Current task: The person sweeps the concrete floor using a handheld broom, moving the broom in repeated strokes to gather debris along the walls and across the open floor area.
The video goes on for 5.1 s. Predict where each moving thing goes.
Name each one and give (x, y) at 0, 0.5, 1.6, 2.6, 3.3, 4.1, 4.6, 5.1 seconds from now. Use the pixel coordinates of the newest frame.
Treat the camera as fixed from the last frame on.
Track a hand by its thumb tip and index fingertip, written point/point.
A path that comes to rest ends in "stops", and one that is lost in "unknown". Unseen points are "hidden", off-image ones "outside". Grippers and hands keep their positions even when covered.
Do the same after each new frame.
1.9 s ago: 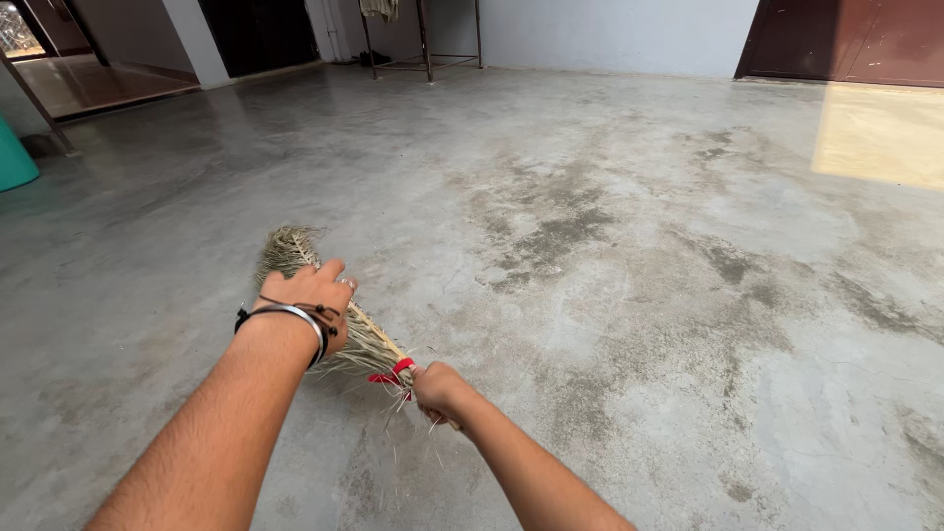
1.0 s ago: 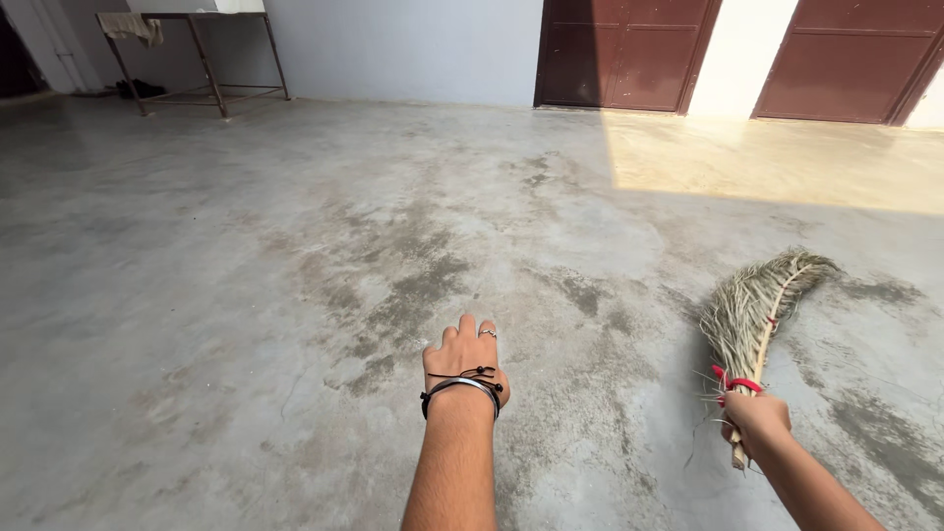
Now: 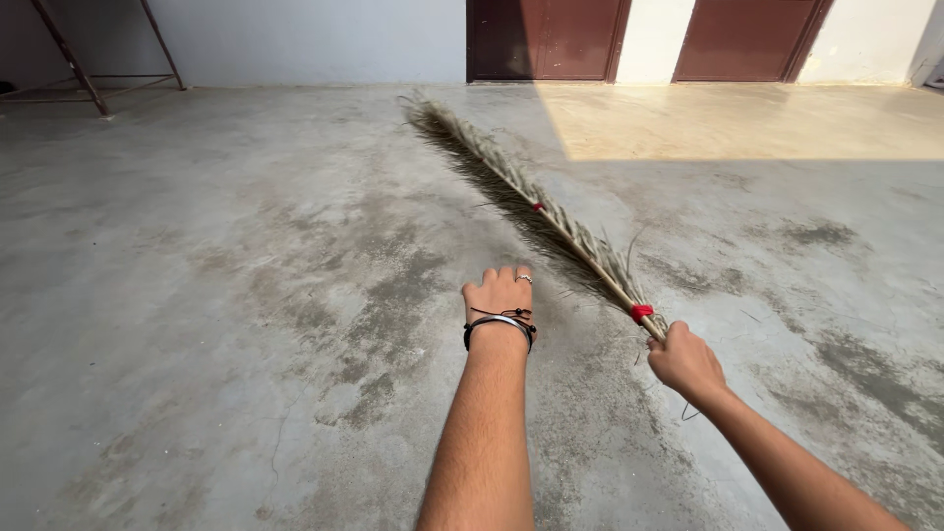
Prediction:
straw hand broom with red ties: (537, 208) (560, 273) (335, 219) (141, 368) (524, 173) (476, 216) (479, 153) (626, 185)
left hand: (521, 332)/(515, 282) (432, 365)/(432, 318) (290, 361)/(282, 306) (233, 340)/(239, 299) (462, 236)/(455, 213) (563, 215)/(551, 203) (557, 186)/(546, 176) (514, 180)/(509, 174)
right hand: (650, 344)/(670, 352) (583, 368)/(596, 393) (395, 328)/(390, 356) (295, 394)/(318, 409) (530, 274)/(522, 289) (527, 304)/(533, 324) (557, 202)/(563, 227) (632, 243)/(621, 256)

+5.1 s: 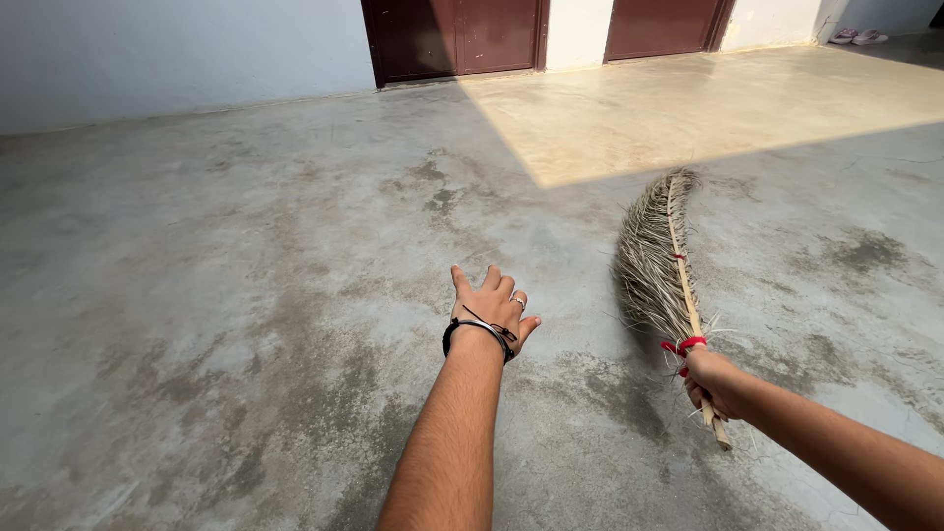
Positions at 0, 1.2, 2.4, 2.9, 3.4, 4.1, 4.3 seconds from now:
straw hand broom with red ties: (670, 260) (315, 247) outside (299, 229) (513, 203) (209, 264) (328, 195)
left hand: (537, 316)/(516, 294) (409, 299)/(389, 278) (72, 514)/(30, 514) (224, 368)/(205, 350) (321, 298)/(308, 292) (343, 245)/(332, 245) (370, 224)/(365, 217)
right hand: (697, 347)/(690, 372) (488, 325)/(519, 351) outside (423, 333)/(429, 318) (509, 294)/(528, 268) (374, 335)/(366, 323) (446, 294)/(446, 268)

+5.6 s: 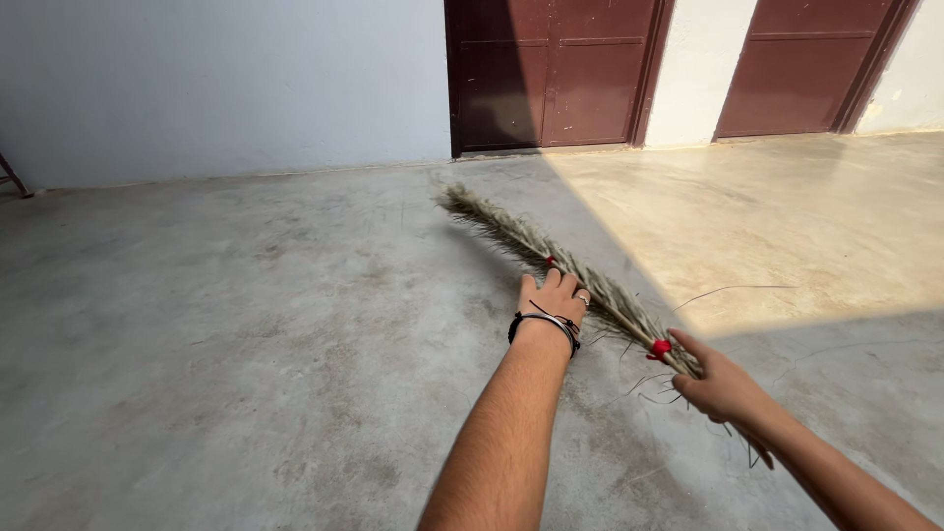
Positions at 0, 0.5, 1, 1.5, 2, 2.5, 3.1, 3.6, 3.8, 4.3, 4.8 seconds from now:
straw hand broom with red ties: (552, 261) (598, 303) (196, 428) (358, 246) (496, 269) (157, 364) (214, 296) (585, 244) (556, 249) (409, 215) (596, 200)
left hand: (566, 328)/(582, 290) (447, 357)/(439, 324) (456, 340)/(430, 310) (463, 323)/(458, 283) (310, 366)/(302, 335) (252, 379)/(247, 354) (327, 309)/(315, 291) (475, 303)/(479, 285) (448, 295)/(458, 281) (399, 261)/(414, 245) (399, 236)/(400, 216)
right hand: (679, 383)/(673, 329) (648, 430)/(654, 402) (394, 517)/(363, 461) (484, 341)/(490, 311) (487, 330)/(501, 330) (273, 458)/(284, 457) (366, 344)/(359, 318) (580, 332)/(598, 320) (554, 335)/(569, 315) (472, 271)/(476, 246) (589, 254)/(600, 248)

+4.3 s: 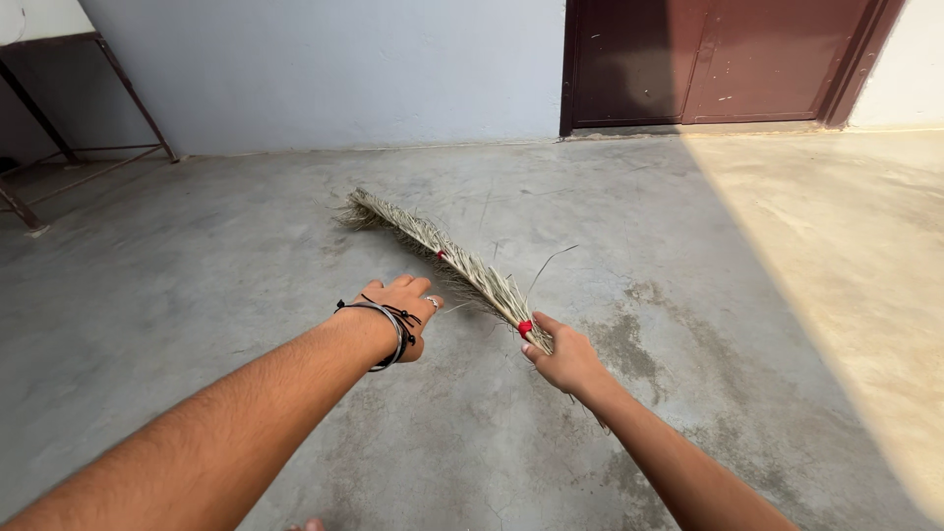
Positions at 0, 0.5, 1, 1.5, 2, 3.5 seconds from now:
straw hand broom with red ties: (443, 254) (744, 243) (530, 254) (570, 219) (562, 212) (432, 187)
left hand: (404, 338)/(436, 305) (435, 272)/(444, 242) (485, 263)/(504, 235) (528, 266)/(547, 230) (517, 258)/(531, 215) (366, 189)/(373, 160)
right hand: (521, 344)/(534, 304) (716, 326)/(738, 318) (595, 392)/(602, 348) (651, 364)/(673, 332) (598, 303)/(614, 287) (463, 263)/(464, 242)

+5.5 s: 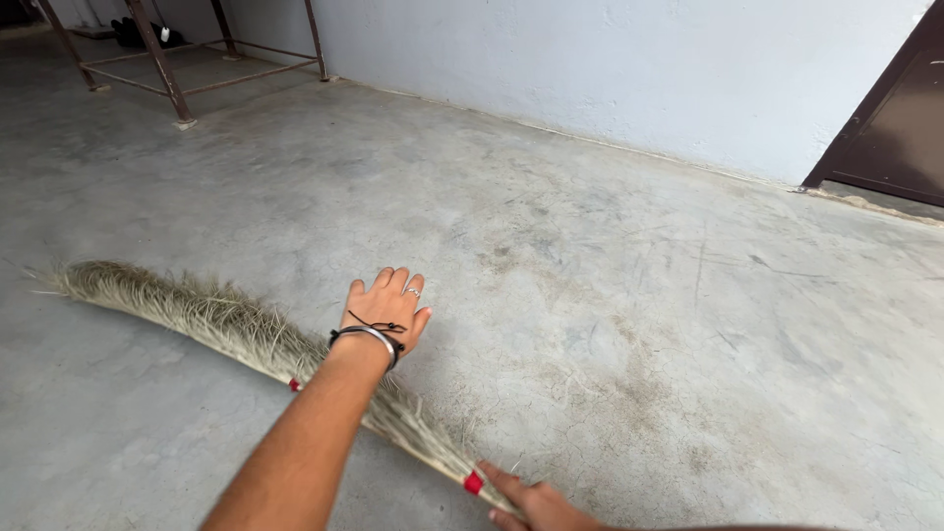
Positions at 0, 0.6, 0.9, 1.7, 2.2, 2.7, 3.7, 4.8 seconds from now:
straw hand broom with red ties: (297, 376) (681, 188) (735, 280) (370, 251) (681, 181) (581, 171) (575, 151) (487, 124)
left hand: (429, 312)/(420, 281) (657, 279)/(627, 255) (617, 311)/(616, 264) (436, 298)/(442, 257) (491, 253)/(494, 213) (553, 145)/(562, 116) (624, 154)/(625, 134) (601, 140)/(601, 109)
right hand: (507, 503)/(494, 461) (743, 380)/(771, 351) (727, 397)/(743, 381) (521, 338)/(511, 311) (721, 268)/(726, 258) (674, 230)/(667, 215) (675, 226)/(672, 208) (611, 160)/(611, 152)

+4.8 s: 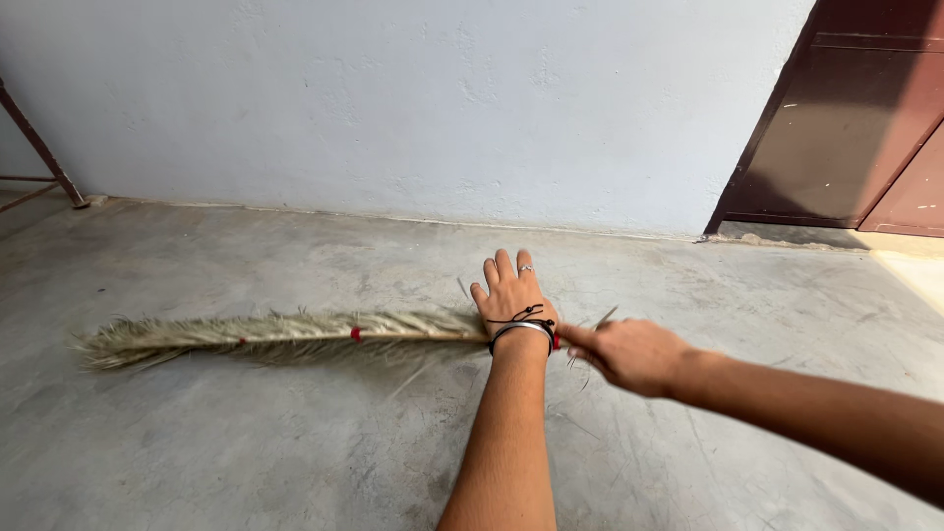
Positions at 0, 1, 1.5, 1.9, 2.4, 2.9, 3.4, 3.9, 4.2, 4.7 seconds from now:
straw hand broom with red ties: (356, 332) (257, 279) (278, 242) (96, 372) (37, 425) (407, 290) outside outside (15, 348) outside
left hand: (535, 309)/(518, 260) (271, 367)/(248, 331) (173, 380)/(130, 350) (93, 440)/(34, 420) (171, 455)/(136, 421) (159, 476)/(127, 433) outside outside outside outside
right hand: (571, 356)/(557, 329) (404, 285)/(399, 271) (357, 285)/(350, 271) (300, 377)/(260, 370) (309, 395)/(303, 368) (509, 395)/(505, 367) outside outside (239, 379)/(223, 345) (189, 479)/(161, 452)

